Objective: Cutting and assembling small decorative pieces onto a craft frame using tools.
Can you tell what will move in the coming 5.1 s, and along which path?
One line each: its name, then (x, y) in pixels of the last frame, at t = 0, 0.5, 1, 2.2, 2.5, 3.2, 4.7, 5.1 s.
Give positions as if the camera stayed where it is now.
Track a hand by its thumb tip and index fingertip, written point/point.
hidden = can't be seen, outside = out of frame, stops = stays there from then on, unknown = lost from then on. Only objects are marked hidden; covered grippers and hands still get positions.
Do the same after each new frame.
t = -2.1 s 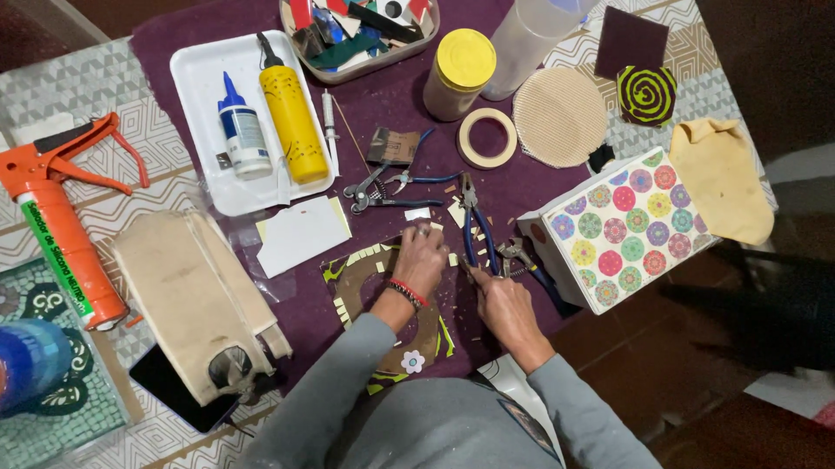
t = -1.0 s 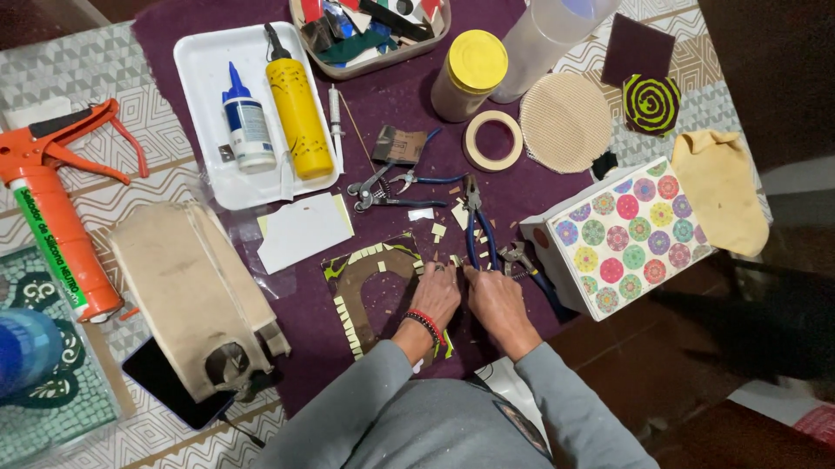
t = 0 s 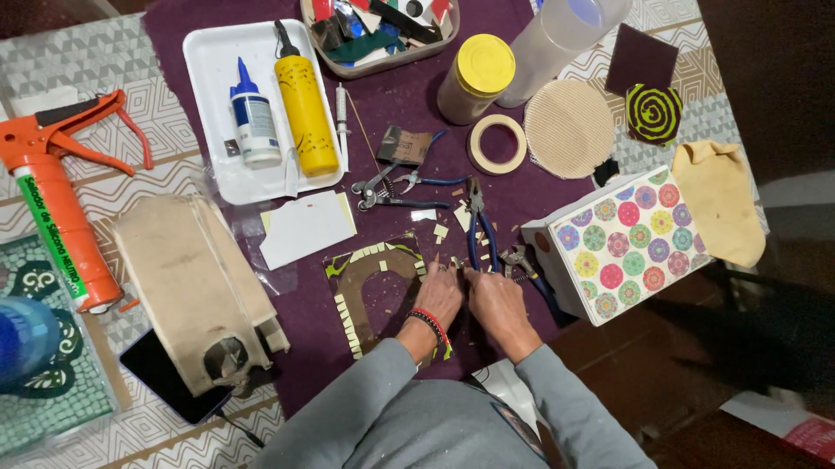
thin dark metal scoring tool: hidden hidden hidden hidden hidden (478, 270) (494, 279) (471, 281)
left hand: (449, 282)/(454, 266) (451, 286)/(450, 269) (450, 288)/(450, 272) (448, 286)/(446, 277) (450, 283)/(448, 283) (436, 222)/(440, 225) (443, 268)/(454, 253) (450, 272)/(453, 250)
right hand: (477, 284)/(464, 276) (476, 284)/(463, 276) (472, 285)/(462, 277) (467, 292)/(462, 284) (471, 292)/(464, 286) (470, 289)/(479, 289) (501, 309)/(496, 285) (484, 306)/(474, 289)

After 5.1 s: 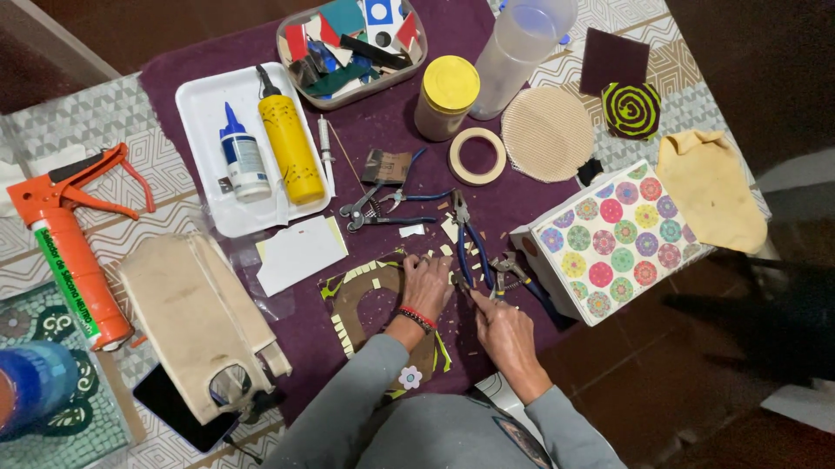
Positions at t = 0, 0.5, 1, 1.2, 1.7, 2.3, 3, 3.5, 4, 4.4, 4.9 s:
thin dark metal scoring tool: (466, 289) (459, 287) (454, 285) (454, 285) hidden hidden hidden (458, 301) (458, 259) (449, 255) (450, 270)
small cream tile piece: (451, 278) (448, 278) (445, 278) (445, 278) (444, 277) (444, 280) (441, 280) (446, 279) (435, 268) (426, 258) (426, 265)
left hand: (448, 283)/(447, 261) (448, 302)/(453, 289) (446, 305)/(451, 297) (447, 305)/(451, 299) (447, 306)/(449, 300) (447, 309)/(450, 299) (443, 307)/(447, 300) (441, 305)/(449, 294) (449, 280)/(445, 277) (421, 265)/(417, 257) (421, 266)/(417, 260)
right hand: (481, 312)/(471, 297) (477, 305)/(465, 295) (473, 302)/(462, 293) (473, 300)/(461, 294) (475, 294)/(466, 290) (476, 297)/(469, 292) (476, 307)/(463, 290) (480, 321)/(467, 305) (469, 296)/(465, 259) (457, 289)/(453, 274) (475, 250)/(483, 252)

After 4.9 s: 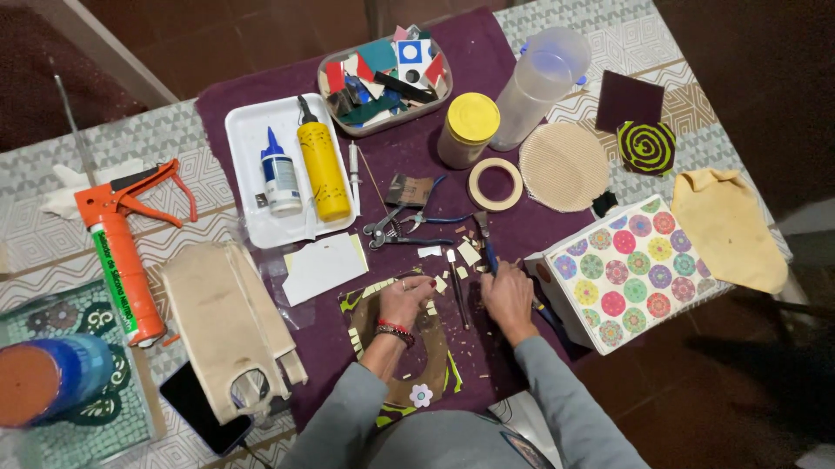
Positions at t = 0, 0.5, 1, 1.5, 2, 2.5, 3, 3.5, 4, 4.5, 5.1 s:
blue-handled pliers: (488, 248) (495, 320) (492, 326) (490, 325) (490, 323) (486, 318) (485, 280) (473, 265) stops
tile nippers with blue and yellow handles: (538, 300) (538, 300) (538, 300) (538, 300) (538, 300) (538, 300) (538, 300) (538, 300) (538, 300) (537, 303) (510, 326)
small cream tile piece: (438, 284) (460, 275) (469, 282) (468, 282) (468, 283) (454, 274) (449, 274) (454, 278) (456, 283) (438, 274) (461, 290)
left hand: (433, 285)/(430, 280) (448, 272)/(449, 271) (464, 281)/(465, 279) (463, 283)/(463, 281) (463, 282)/(463, 282) (444, 269)/(446, 266) (449, 278)/(445, 260) (447, 279)/(446, 267) (450, 292)/(451, 276) (432, 277)/(435, 270) (456, 293)/(460, 280)
right hand: (487, 274)/(495, 277) (499, 355)/(492, 355) (490, 360)/(484, 354) (490, 356)/(495, 357) (487, 366)/(487, 348) (503, 362)/(482, 338) (478, 315)/(492, 275) (488, 313)/(507, 284) (507, 358)/(562, 332) (543, 355)/(565, 347) (540, 368)/(540, 331)

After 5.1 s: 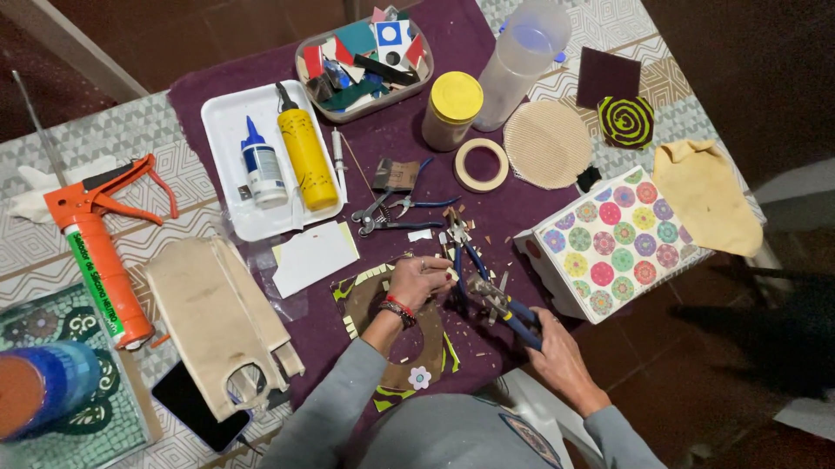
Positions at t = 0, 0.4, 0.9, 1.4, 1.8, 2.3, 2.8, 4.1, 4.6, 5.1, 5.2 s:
tile nippers with blue and yellow handles: (502, 307) (500, 302) (498, 300) (496, 298) (502, 299) (501, 307) (504, 307) (515, 300) stops
small cream tile piece: (453, 275) (462, 277) (463, 275) (460, 273) (457, 270) (463, 274) (469, 277) (423, 310) (428, 310) stops
left hand: (448, 278)/(450, 265) (460, 281)/(460, 268) (457, 278)/(459, 266) (455, 279)/(457, 264) (452, 275)/(453, 262) (457, 273)/(460, 267) (465, 279)/(466, 268) (420, 315)/(426, 305) (424, 315)/(423, 310) stops
right hand: (534, 347)/(532, 311) (534, 343)/(529, 309) (535, 339)/(530, 312) (531, 335)/(529, 311) (529, 333)/(531, 319) (522, 341)/(519, 310) (525, 343)/(517, 312) (506, 335)/(548, 318) (498, 336)/(543, 313) (442, 321)/(453, 311) (441, 319)/(452, 310)

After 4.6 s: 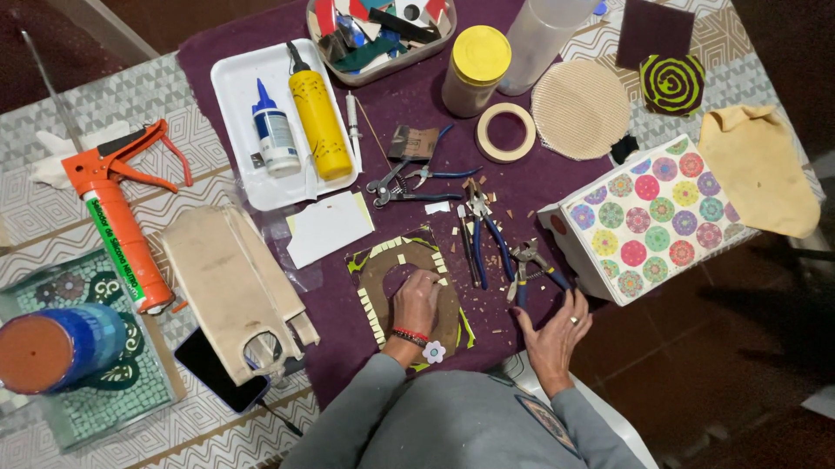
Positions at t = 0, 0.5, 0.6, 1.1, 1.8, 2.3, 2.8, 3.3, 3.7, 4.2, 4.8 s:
blue-handled pliers: (481, 224) (481, 224) (481, 224) (481, 224) (481, 224) (481, 224) (481, 224) (483, 208) (518, 203) (542, 297) (529, 292)
larger cream tile piece: hidden hidden hidden hidden hidden hidden hidden hidden (473, 201) (495, 241) (493, 238)
left hand: (438, 287)/(437, 282) (439, 288)/(433, 281) (440, 287)/(433, 279) (441, 286)/(433, 280) (431, 292)/(423, 283) (431, 292)/(425, 282) (464, 221)/(466, 224) (468, 223)/(465, 217) (479, 224)/(474, 223) (489, 239)/(490, 230) (487, 231)/(489, 229)
right hand: (515, 310)/(564, 289) (457, 293)/(469, 284) (455, 291)/(467, 282) (452, 284)/(465, 277) (443, 286)/(456, 278) (449, 285)/(461, 278) (477, 250)/(492, 241) (480, 245)/(491, 240) (507, 245)/(504, 240) (544, 339)/(542, 348) (532, 324)/(526, 336)

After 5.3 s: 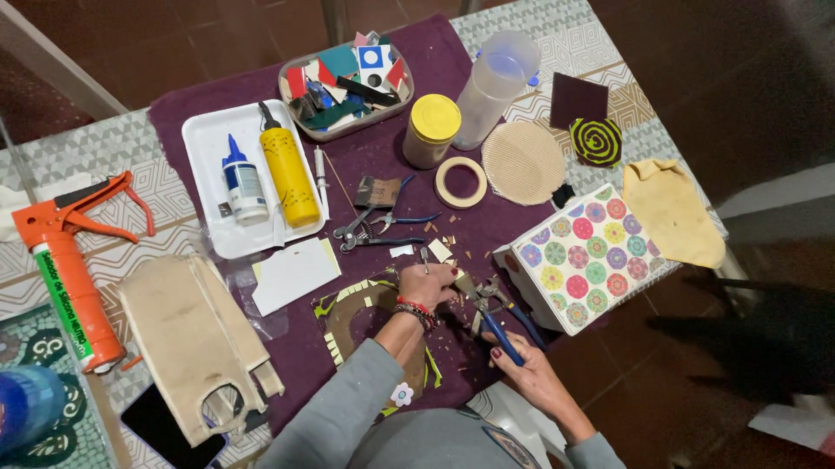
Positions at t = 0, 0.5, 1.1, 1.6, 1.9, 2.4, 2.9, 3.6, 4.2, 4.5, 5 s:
blue-handled pliers: (488, 318) (489, 313) (484, 312) (479, 309) (474, 303) (465, 287) (461, 261) (451, 259) stops
tile nippers with blue and yellow handles: (501, 301) (501, 301) (501, 301) (501, 301) (501, 301) (501, 301) (501, 301) (501, 301) (510, 320) (485, 321) (488, 319)
larger cream tile piece: (455, 272) (458, 270) (455, 269) (450, 269) (441, 265) (436, 260) (440, 258) (425, 260) (441, 283) (450, 289) (450, 284)
left hand: (450, 274)/(453, 269) (454, 273)/(456, 268) (450, 272)/(452, 267) (445, 272)/(447, 267) (431, 265)/(431, 259) (427, 256)/(426, 254) (437, 266)/(427, 242) (422, 271)/(421, 252) (434, 283)/(438, 271) (443, 288)/(446, 276) (444, 286)/(448, 276)
right hand: (492, 352)/(482, 345) (490, 346)/(509, 322) (489, 347)/(501, 347) (490, 351)/(493, 348) (495, 350)/(477, 338) (479, 332)/(464, 314) (449, 306)/(458, 270) (485, 355)/(534, 322) (524, 361)/(526, 335) (505, 358)/(505, 325) (500, 353)/(504, 330)

